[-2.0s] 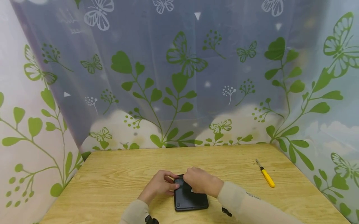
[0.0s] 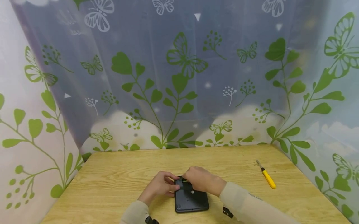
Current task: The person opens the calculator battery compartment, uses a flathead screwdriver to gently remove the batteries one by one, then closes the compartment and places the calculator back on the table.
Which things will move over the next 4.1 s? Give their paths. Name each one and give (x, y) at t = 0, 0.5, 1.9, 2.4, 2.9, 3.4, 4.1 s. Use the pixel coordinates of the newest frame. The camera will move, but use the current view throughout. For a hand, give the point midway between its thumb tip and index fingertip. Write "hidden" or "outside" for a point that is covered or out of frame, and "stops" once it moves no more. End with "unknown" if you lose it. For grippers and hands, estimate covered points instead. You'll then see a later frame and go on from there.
black battery cover: (184, 179) (184, 179) (194, 171) (206, 169) (210, 169) (213, 168) (222, 168)
right hand: (187, 178) (187, 178) (192, 170) (203, 169) (207, 168) (211, 167) (219, 167)

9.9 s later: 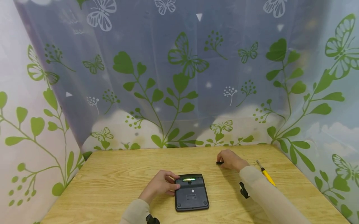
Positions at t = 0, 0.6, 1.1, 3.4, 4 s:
yellow-handled screwdriver: (267, 174) (267, 174) hidden (264, 175) (249, 170)
right hand: (217, 162) (217, 162) (226, 159) (259, 171) (246, 169)

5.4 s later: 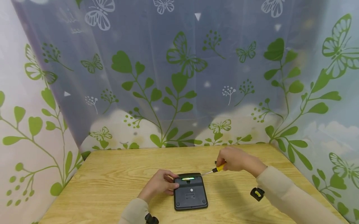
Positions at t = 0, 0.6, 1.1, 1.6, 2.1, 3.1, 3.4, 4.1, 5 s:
yellow-handled screwdriver: (218, 169) (217, 167) (213, 167) (210, 169) (207, 167) (204, 167) (202, 167) (200, 167) (198, 169)
right hand: (217, 166) (215, 165) (212, 165) (210, 166) (207, 165) (206, 163) (203, 159) (201, 160) (198, 161)

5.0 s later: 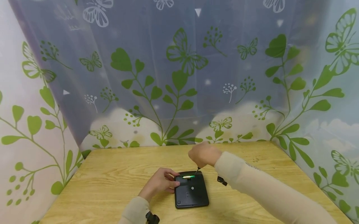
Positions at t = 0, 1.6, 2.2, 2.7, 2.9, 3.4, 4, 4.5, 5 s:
yellow-handled screwdriver: (199, 167) (211, 168) (204, 166) (202, 165) (204, 164) (210, 165) (209, 166) (203, 165) (203, 165)
right hand: (199, 159) (210, 164) (206, 159) (203, 156) (206, 160) (208, 162) (208, 162) (203, 162) (203, 161)

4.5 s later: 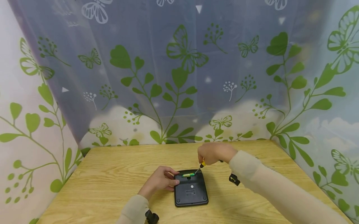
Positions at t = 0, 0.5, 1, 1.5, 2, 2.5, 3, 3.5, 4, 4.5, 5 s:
yellow-handled screwdriver: (203, 164) (203, 163) (207, 163) (211, 166) (207, 163) (204, 163) (202, 163) (205, 163) (209, 164) (212, 168) (211, 167)
right hand: (203, 160) (202, 160) (205, 160) (208, 161) (206, 159) (204, 159) (202, 159) (204, 160) (206, 160) (210, 165) (209, 164)

